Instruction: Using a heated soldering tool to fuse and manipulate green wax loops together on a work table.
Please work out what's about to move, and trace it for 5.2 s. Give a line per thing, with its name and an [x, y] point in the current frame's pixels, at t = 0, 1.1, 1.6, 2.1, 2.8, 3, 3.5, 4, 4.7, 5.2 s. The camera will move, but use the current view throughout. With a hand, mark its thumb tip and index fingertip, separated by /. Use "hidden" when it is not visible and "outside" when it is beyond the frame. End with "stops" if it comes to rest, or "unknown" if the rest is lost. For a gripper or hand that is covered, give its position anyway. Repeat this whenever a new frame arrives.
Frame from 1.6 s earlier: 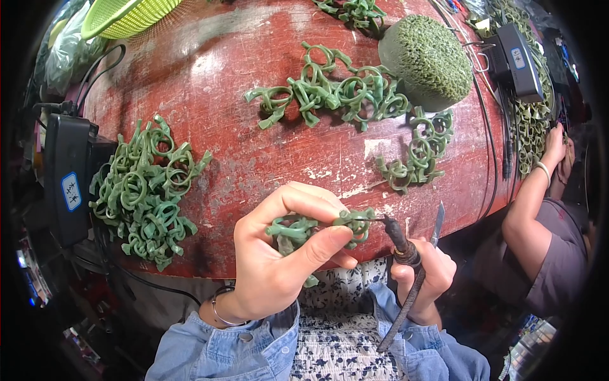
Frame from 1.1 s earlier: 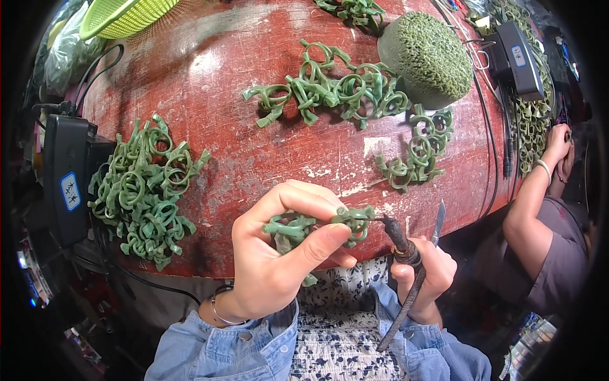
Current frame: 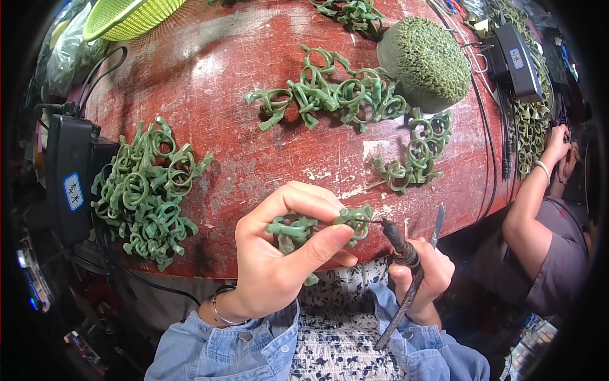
soldering iron: [403, 251] [406, 250] [416, 251] [450, 166] [403, 98] [435, 104] [449, 157] [464, 188] [412, 252] [403, 249]
thin metal file blade: [414, 286] [416, 285] [419, 284] [440, 247] [417, 179] [452, 213] [461, 240] [463, 248] [425, 279] [420, 278]
bunch of green wax rings: [300, 233] [301, 235] [299, 234] [288, 240] [252, 225] [253, 225] [286, 221] [313, 228] [305, 224] [305, 222]
green wax ring piece: [336, 97] [336, 97] [336, 97] [336, 97] [336, 97] [333, 130] [348, 200] [367, 217] [350, 210] [349, 209]
green wax ring piece: hidden hidden hidden hidden hidden [358, 113] [349, 176] stops
left hand: [346, 233]/[337, 218] [347, 235]/[341, 219] [345, 235]/[338, 217] [303, 223]/[310, 233] [258, 229]/[296, 171] [273, 232]/[299, 183] [339, 232]/[323, 171] [362, 246]/[351, 193] [359, 233]/[330, 191] [358, 230]/[323, 187]
right hand: [371, 272]/[403, 245] [375, 271]/[404, 246] [386, 268]/[403, 248] [414, 178]/[414, 170] [373, 122]/[389, 115] [402, 129]/[390, 131] [433, 197]/[396, 193] [433, 229]/[406, 214] [391, 265]/[412, 239] [379, 266]/[410, 237]

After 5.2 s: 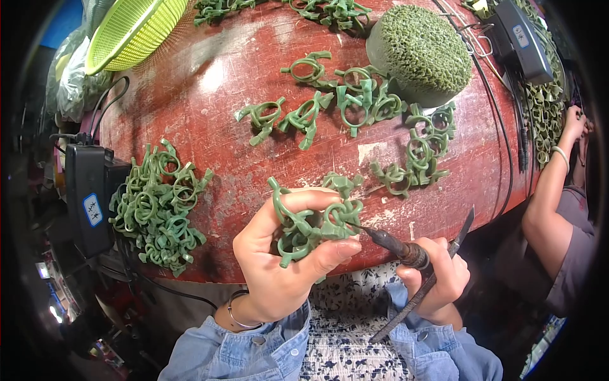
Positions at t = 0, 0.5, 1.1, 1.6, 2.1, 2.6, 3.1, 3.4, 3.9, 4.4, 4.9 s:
soldering iron: [409, 253] [430, 256] [429, 252] [417, 250] [415, 250] [417, 251] [417, 251] [421, 251] [424, 251] [428, 253] [443, 265]
thin metal file blade: [426, 284] [436, 285] [437, 283] [431, 283] [429, 282] [430, 281] [432, 281] [433, 281] [435, 281] [436, 284] [430, 296]
bunch of green wax rings: [298, 231] [299, 233] [303, 244] [306, 248] [305, 243] [303, 244] [304, 244] [301, 242] [300, 241] [303, 242] [310, 265]
green wax ring piece: [342, 217] [345, 219] [358, 213] [361, 218] [362, 217] [362, 217] [361, 217] [358, 216] [354, 216] [360, 218] [378, 239]
left hand: [350, 239]/[318, 195] [351, 242]/[322, 199] [357, 239]/[339, 200] [352, 242]/[345, 200] [349, 240]/[340, 203] [349, 240]/[339, 202] [351, 241]/[339, 203] [348, 239]/[335, 201] [355, 244]/[334, 199] [351, 243]/[339, 204] [380, 278]/[351, 226]
right hand: [384, 272]/[417, 241] [399, 271]/[421, 244] [406, 266]/[423, 242] [390, 266]/[420, 240] [388, 265]/[419, 239] [398, 263]/[421, 241] [388, 268]/[420, 239] [391, 268]/[421, 239] [394, 265]/[424, 240] [399, 269]/[418, 245] [383, 285]/[397, 250]

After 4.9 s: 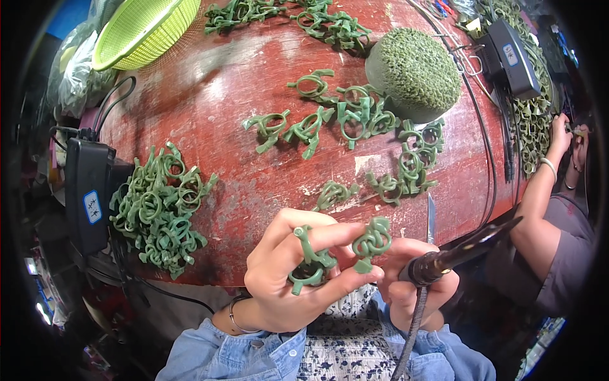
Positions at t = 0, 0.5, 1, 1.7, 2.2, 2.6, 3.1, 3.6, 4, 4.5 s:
soldering iron: [433, 265] [436, 269] [445, 267] [437, 265] [429, 269] [430, 252] [460, 247] [484, 290] [486, 288] [465, 312]
thin metal file blade: [422, 293] [423, 298] [429, 299] [427, 295] [426, 296] [428, 292] [465, 264] [456, 286] [465, 283] [446, 291]
bunch of green wax rings: [310, 265] [315, 268] [317, 256] [321, 255] [325, 256] [312, 251] [319, 249] [328, 260] stops
green wax ring piece: [372, 242] [380, 256] [366, 250] [378, 249] [367, 251] [355, 241] [358, 247] [368, 262] stops
left hand: [374, 277]/[348, 228] [373, 282]/[365, 238] [338, 260]/[362, 228] [346, 267]/[365, 213] [347, 265]/[371, 229] [339, 245]/[354, 214] [341, 243]/[360, 213] [371, 264]/[372, 236] [365, 253]/[372, 240] [370, 252]/[376, 245]
right hand: [377, 284]/[389, 252] [373, 279]/[381, 258] [389, 272]/[396, 249] [377, 281]/[386, 260] [371, 282]/[383, 258] [389, 269]/[410, 238] [427, 256]/[412, 240] [416, 303]/[400, 269] [424, 292]/[415, 255] [403, 307]/[400, 269]

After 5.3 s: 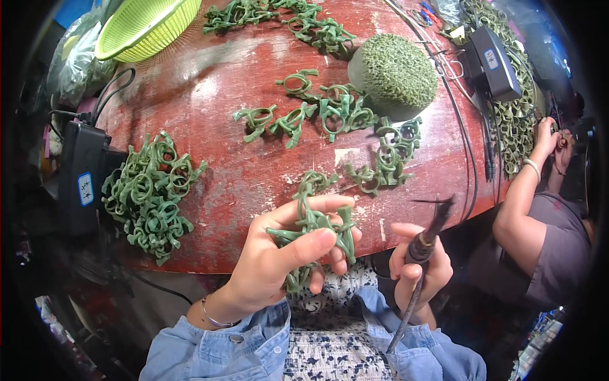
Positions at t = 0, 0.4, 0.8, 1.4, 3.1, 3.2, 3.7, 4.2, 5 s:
soldering iron: [422, 245] [387, 255] [381, 258] [386, 257] [412, 239] [413, 230] [422, 220] [413, 228] [407, 220]
thin metal file blade: [417, 291] [404, 277] [403, 276] [404, 277] [408, 273] [407, 271] [415, 269] [409, 273] [404, 269]
bunch of green wax rings: [301, 238] [282, 226] [279, 220] [278, 218] [306, 250] [311, 254] [299, 258] [296, 253] [138, 144]
green wax ring piece: [343, 234] [322, 217] [317, 213] [316, 213] [344, 238] [345, 241] [350, 256] [339, 254] [343, 246]
left hand: [329, 228]/[341, 202] [321, 240]/[307, 180] [318, 240]/[308, 177] [314, 239]/[307, 177] [351, 263]/[330, 205] [346, 260]/[335, 208] [350, 280]/[336, 224] [318, 250]/[334, 241] [151, 133]/[128, 131]
right hand: [408, 269]/[404, 229] [362, 272]/[388, 247] [359, 274]/[388, 248] [360, 274]/[388, 248] [358, 266]/[369, 239] [353, 260]/[362, 237] [383, 256]/[367, 259] [369, 255]/[357, 248] [371, 247]/[366, 243]

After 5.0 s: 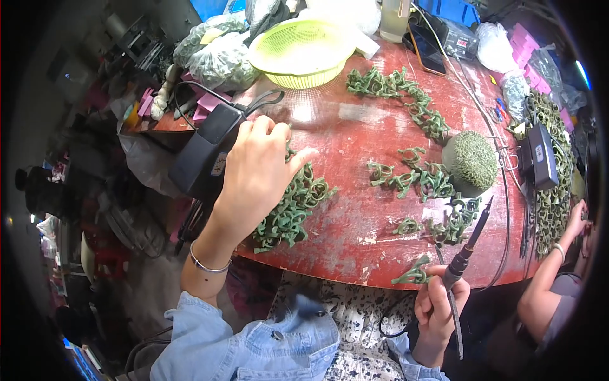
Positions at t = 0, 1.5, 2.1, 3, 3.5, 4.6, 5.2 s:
soldering iron: [461, 261] [490, 281] [482, 283] [487, 283] [484, 282] stops
thin metal file blade: [451, 297] [471, 304] [465, 305] stops
bunch of green wax rings: [285, 152] [291, 138] stops
green wax ring piece: [414, 273] [439, 267] [443, 271] [441, 277] stops
left hand: [303, 150]/[283, 139] [428, 276]/[435, 251] [435, 283]/[451, 254] [423, 291]/[445, 268] [425, 294]/[447, 269] [424, 292]/[448, 264] [427, 293]/[451, 264]
right hand: [433, 277]/[429, 275] [453, 287]/[464, 263] [435, 293]/[446, 279] [433, 298]/[450, 280] [438, 294]/[451, 282] stops

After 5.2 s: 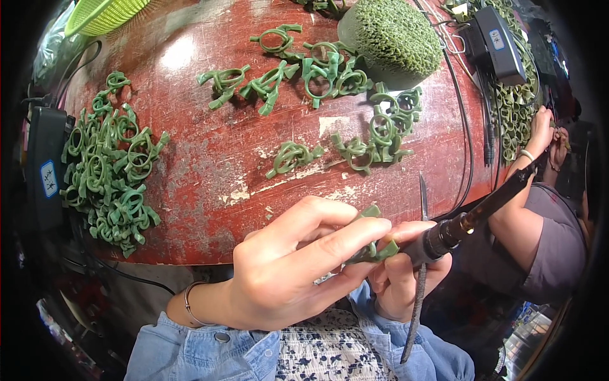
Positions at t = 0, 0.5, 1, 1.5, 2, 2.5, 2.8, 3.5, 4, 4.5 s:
soldering iron: [447, 235] [448, 215] [425, 141] [427, 138] [428, 139] [441, 180] [391, 231] [385, 227] stops
thin metal file blade: [422, 270] [434, 259] [434, 204] [433, 198] [434, 199] [443, 239] [413, 266] stops
green wax ring piece: [374, 235] [368, 229] [333, 213] [312, 207] [307, 204] [312, 199] [310, 193] stops
left hand: [359, 262]/[389, 222] [356, 250]/[381, 215] [335, 228]/[350, 192] [321, 221]/[322, 182] [312, 221]/[311, 181] [311, 210]/[309, 176] [308, 207]/[306, 168] [304, 207]/[305, 166] stops
right hand: [383, 259]/[390, 234] [406, 232]/[403, 206] [419, 162]/[436, 151] [422, 156]/[440, 147] [421, 156]/[437, 149] [429, 194]/[437, 184] [373, 248]/[398, 224] stops

